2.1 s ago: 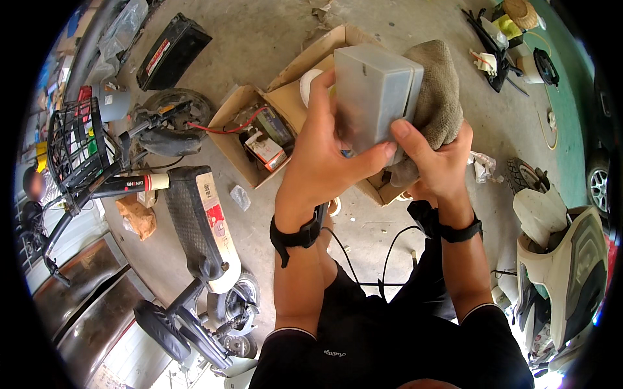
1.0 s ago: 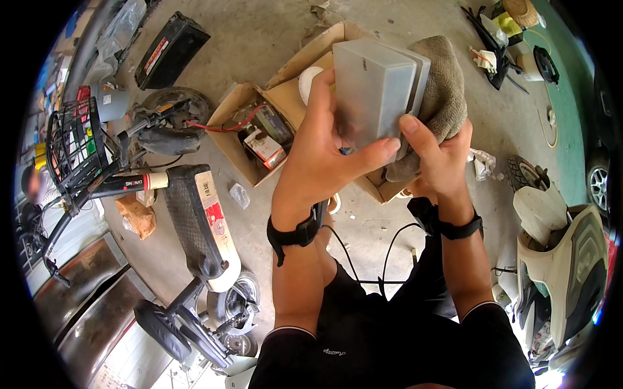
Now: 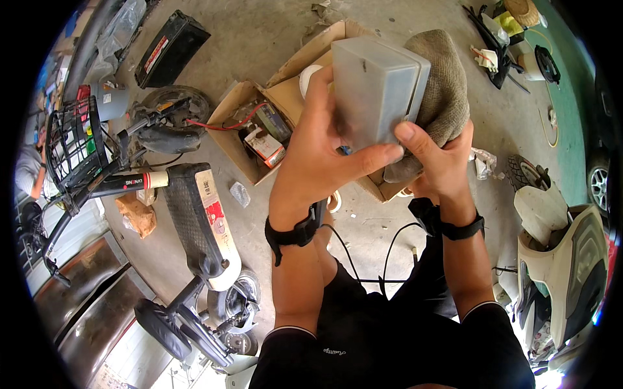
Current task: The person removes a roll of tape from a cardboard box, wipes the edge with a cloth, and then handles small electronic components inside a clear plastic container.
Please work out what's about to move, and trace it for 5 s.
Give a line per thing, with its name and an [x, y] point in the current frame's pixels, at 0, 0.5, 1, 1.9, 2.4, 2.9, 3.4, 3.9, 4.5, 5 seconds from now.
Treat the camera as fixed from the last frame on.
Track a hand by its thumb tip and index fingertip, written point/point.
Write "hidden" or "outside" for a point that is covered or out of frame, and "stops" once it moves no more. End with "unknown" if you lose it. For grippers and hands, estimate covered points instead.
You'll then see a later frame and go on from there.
translucent plastic container: [378, 92] [378, 94] [381, 95] [379, 96] [343, 93] [305, 80] [338, 84] [382, 103] [385, 101] [387, 103]
brown cloth: [441, 92] [441, 93] [444, 95] [442, 94] [425, 98] [415, 85] [411, 98] [436, 128] [436, 125] [429, 130]
left hand: [396, 153]/[350, 65] [393, 149]/[350, 67] [392, 150]/[353, 66] [389, 144]/[351, 65] [335, 99]/[349, 64] [276, 74]/[310, 63] [327, 74]/[352, 65] [327, 80]/[370, 78] [343, 88]/[376, 81] [357, 93]/[386, 83]
right hand: [398, 125]/[404, 84] [394, 130]/[406, 83] [397, 130]/[410, 82] [405, 120]/[408, 82] [437, 103]/[424, 71] [446, 91]/[420, 70] [390, 139]/[386, 111] [410, 122]/[410, 88] [411, 112]/[413, 85] [401, 124]/[409, 88]

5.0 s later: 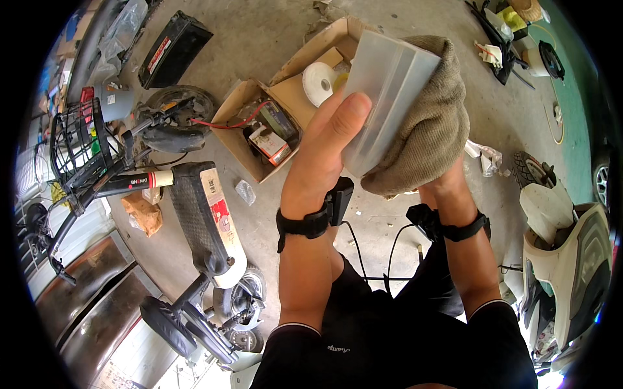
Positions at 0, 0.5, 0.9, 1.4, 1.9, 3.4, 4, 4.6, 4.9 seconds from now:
translucent plastic container: [386, 99] [391, 118] [384, 118] [339, 92] [333, 64] [330, 86] [358, 77] [373, 72] [367, 67]
brown cloth: [431, 126] [447, 118] [436, 109] [440, 110] [414, 113] [420, 125] [422, 131] [426, 131] [424, 114]
left hand: [352, 90]/[386, 79] [387, 148]/[388, 87] [402, 153]/[388, 81] [357, 96]/[356, 58] [381, 85]/[313, 49] [374, 98]/[338, 54] [343, 83]/[321, 47] [339, 78]/[337, 45] [355, 76]/[348, 51]
right hand: [402, 121]/[410, 83] [422, 121]/[420, 88] [409, 115]/[416, 84] [426, 119]/[434, 76] [385, 162]/[398, 89] [391, 161]/[412, 88] [385, 155]/[395, 96] [396, 133]/[417, 88] [393, 128]/[410, 93]

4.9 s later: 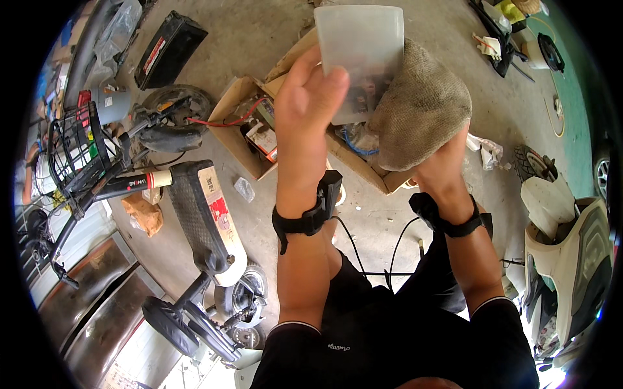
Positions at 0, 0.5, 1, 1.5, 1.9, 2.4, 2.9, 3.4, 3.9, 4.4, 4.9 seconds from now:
translucent plastic container: [359, 60] [395, 115] [371, 83] [342, 92] [359, 84] [360, 88] [361, 65] [342, 62] [374, 93] [352, 83] [362, 96]
brown cloth: [421, 107] [458, 130] [429, 125] [419, 120] [427, 112] [426, 126] [429, 114] [406, 114] [424, 104] [410, 103] [408, 91]
left hand: [345, 70]/[339, 44] [370, 118]/[380, 89] [343, 82]/[331, 57] [321, 71]/[308, 55] [342, 73]/[324, 56] [335, 75]/[300, 60] [356, 74]/[331, 50] [374, 101]/[290, 31] [384, 143]/[344, 38] [373, 91]/[331, 48] [420, 140]/[353, 50]
right hand: [388, 122]/[405, 86] [418, 128]/[415, 94] [377, 134]/[393, 78] [393, 127]/[397, 82] [398, 115]/[412, 75] [370, 140]/[386, 69] [371, 120]/[404, 66] [376, 114]/[386, 66] [397, 120]/[400, 79] [379, 126]/[383, 80] [387, 103]/[389, 68]

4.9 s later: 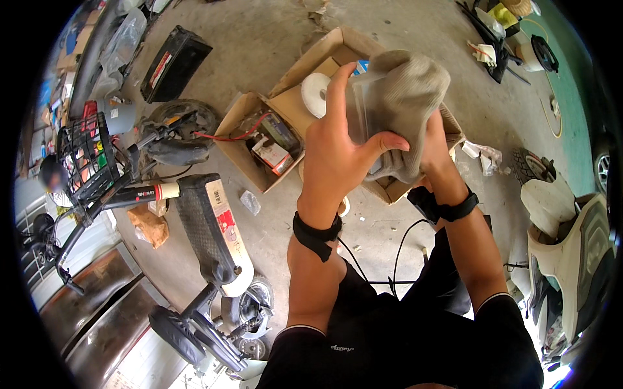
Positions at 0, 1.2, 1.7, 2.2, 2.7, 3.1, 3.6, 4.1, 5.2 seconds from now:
translucent plastic container: [362, 112] [345, 99] [361, 107] [361, 96] [362, 95] [358, 89] [364, 88] [381, 97] [393, 105]
brown cloth: [404, 105] [418, 124] [419, 124] [421, 117] [412, 134] [407, 127] [408, 129] [419, 143] [438, 109]
left hand: [415, 149]/[353, 69] [342, 95]/[295, 72] [348, 90]/[348, 83] [398, 124]/[327, 61] [390, 116]/[323, 56] [368, 111]/[343, 74] [368, 114]/[334, 68] [376, 111]/[342, 55] [424, 130]/[376, 74]
right hand: [385, 117]/[386, 85] [391, 143]/[391, 93] [393, 127]/[393, 96] [410, 105]/[402, 83] [386, 132]/[379, 89] [384, 134]/[377, 105] [388, 127]/[383, 94] [374, 171]/[389, 86] [414, 111]/[405, 89]

